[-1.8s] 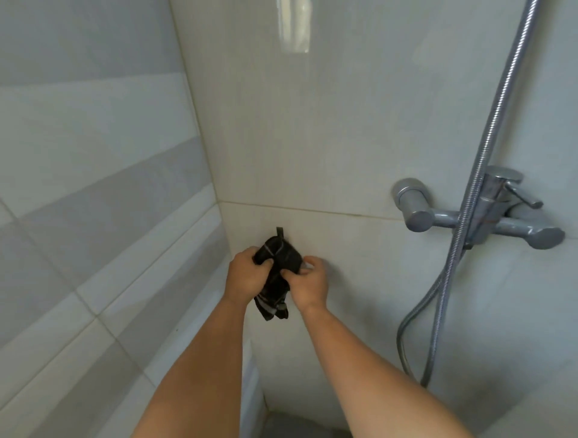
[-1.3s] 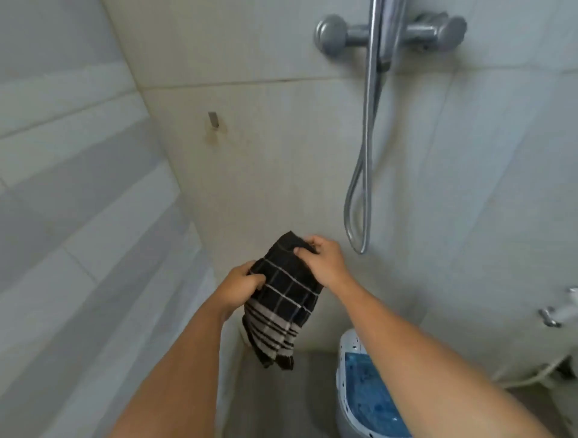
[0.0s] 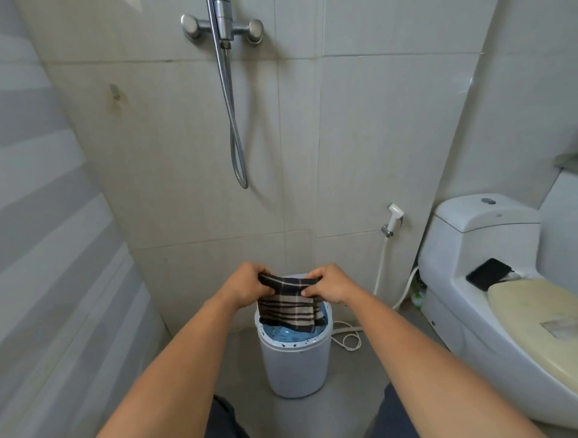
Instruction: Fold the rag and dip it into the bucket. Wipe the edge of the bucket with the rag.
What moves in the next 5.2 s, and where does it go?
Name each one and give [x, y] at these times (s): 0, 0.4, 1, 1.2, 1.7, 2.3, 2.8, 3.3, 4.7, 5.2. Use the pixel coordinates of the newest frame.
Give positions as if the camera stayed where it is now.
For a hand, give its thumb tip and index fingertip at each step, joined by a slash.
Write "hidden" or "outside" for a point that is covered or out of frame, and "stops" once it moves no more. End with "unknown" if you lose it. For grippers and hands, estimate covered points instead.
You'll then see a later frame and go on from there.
black plaid rag: [291, 301] [277, 283] [278, 293] [287, 294] [281, 292] [312, 306] [298, 343] [266, 280] [270, 289] [266, 289]
left hand: [271, 291]/[272, 284] [258, 269]/[260, 285] [258, 284]/[274, 283] [270, 288]/[267, 291] [288, 303]/[277, 291] [274, 303]/[274, 314] [263, 343]/[263, 345] [250, 319]/[252, 323] [255, 319]/[258, 319] [255, 320]/[258, 319]
right hand: [304, 297]/[300, 288] [287, 282]/[289, 273] [287, 279]/[283, 288] [290, 281]/[285, 284] [285, 285]/[297, 275] [314, 290]/[300, 302] [299, 333]/[297, 337] [262, 276]/[262, 275] [269, 287]/[268, 285] [274, 293]/[267, 280]

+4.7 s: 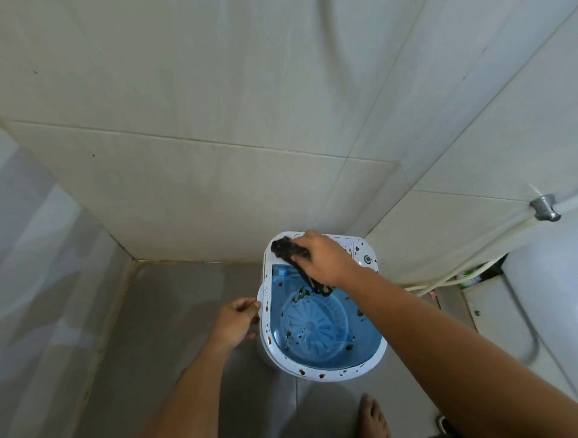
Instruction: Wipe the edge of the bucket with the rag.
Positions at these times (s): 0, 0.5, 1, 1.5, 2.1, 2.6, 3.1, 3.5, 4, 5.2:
black plaid rag: [294, 259] [285, 255] [278, 265] [256, 248] [255, 261] [267, 263] [261, 264] [287, 233] [298, 218] [251, 248]
right hand: [293, 257]/[291, 249] [298, 266]/[291, 239] [283, 272]/[276, 249] [273, 260]/[259, 232] [273, 269]/[256, 246] [289, 280]/[275, 250] [281, 274]/[266, 248] [305, 251]/[295, 223] [307, 230]/[300, 211] [266, 261]/[252, 238]

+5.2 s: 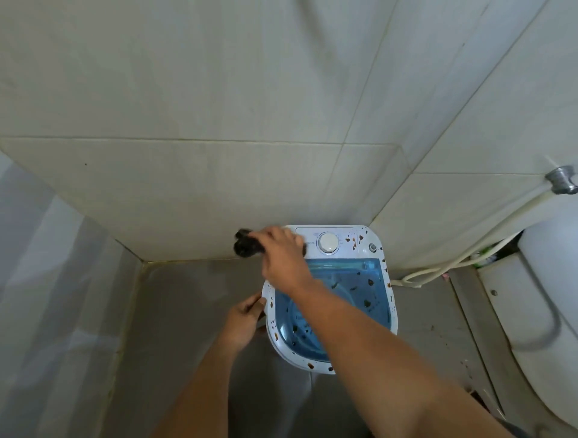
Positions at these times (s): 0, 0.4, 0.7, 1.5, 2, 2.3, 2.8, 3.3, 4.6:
black plaid rag: [252, 245] [307, 218] [336, 216] [370, 225] [388, 225] [344, 260] [368, 237] [365, 242] [383, 248]
right hand: [268, 257]/[252, 234] [321, 230]/[307, 207] [346, 223]/[332, 206] [381, 234]/[374, 212] [395, 236]/[390, 215] [365, 279]/[349, 255] [380, 249]/[376, 231] [376, 251]/[370, 240] [392, 246]/[380, 233]

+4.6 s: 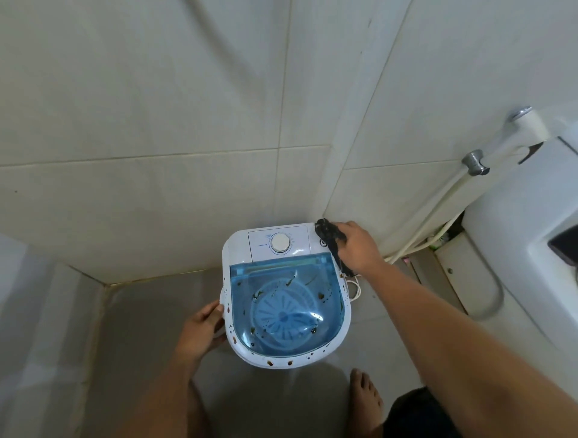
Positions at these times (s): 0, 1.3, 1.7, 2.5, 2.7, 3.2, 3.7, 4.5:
black plaid rag: [332, 242] [332, 235] [304, 217] [293, 216] [286, 226] [290, 214] [301, 238] [354, 239]
right hand: [340, 240]/[329, 229] [340, 244]/[331, 223] [316, 231]/[308, 209] [297, 216]/[293, 199] [289, 226]/[287, 219] [296, 212]/[285, 203] [317, 242]/[304, 230] [361, 240]/[358, 232]

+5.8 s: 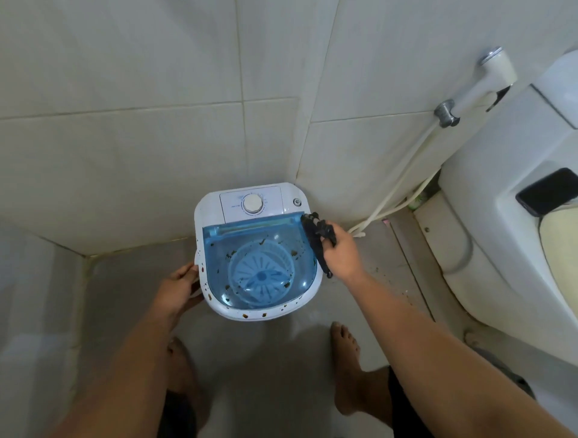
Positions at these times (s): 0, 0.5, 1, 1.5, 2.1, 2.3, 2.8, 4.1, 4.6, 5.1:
black plaid rag: [317, 240] [310, 304] [272, 315] [287, 320] [184, 292] [186, 241] [188, 230] [204, 310] [214, 222] [202, 300]
left hand: [198, 269]/[205, 263] [198, 273]/[205, 267] [200, 277]/[205, 278] [199, 278]/[204, 276] [173, 290]/[198, 282] [168, 287]/[193, 277] [146, 259]/[191, 274] [126, 256]/[188, 272] [140, 250]/[196, 269] [139, 252]/[201, 268]
right hand: [326, 242]/[316, 229] [318, 301]/[312, 286] [290, 332]/[275, 307] [306, 329]/[286, 310] [205, 294]/[188, 277] [207, 245]/[190, 229] [208, 225]/[186, 215] [216, 299]/[195, 299] [232, 219]/[210, 210] [219, 292]/[197, 291]

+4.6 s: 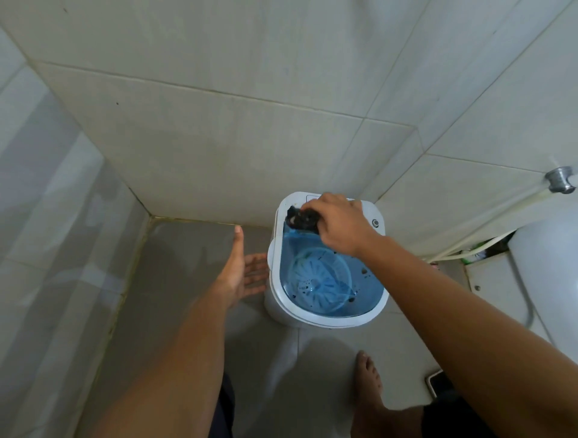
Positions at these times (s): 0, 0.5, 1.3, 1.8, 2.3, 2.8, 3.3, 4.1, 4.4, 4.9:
black plaid rag: [305, 219] [273, 288] [296, 275] [286, 201] [297, 189] [296, 176] [257, 254] [237, 262] [307, 216] [290, 191]
left hand: [239, 225]/[271, 258] [235, 227]/[274, 258] [271, 262]/[272, 261] [271, 261]/[275, 261] [272, 260]/[274, 259] [273, 259]/[276, 258] [257, 278]/[268, 267] [236, 285]/[242, 283] [269, 268]/[272, 266] [272, 262]/[276, 259]
right hand: [324, 222]/[304, 207] [291, 286]/[270, 278] [313, 282]/[292, 262] [300, 213]/[291, 194] [311, 203]/[304, 184] [305, 182]/[299, 169] [274, 252]/[255, 242] [249, 260]/[234, 251] [320, 226]/[309, 208] [305, 196]/[289, 184]

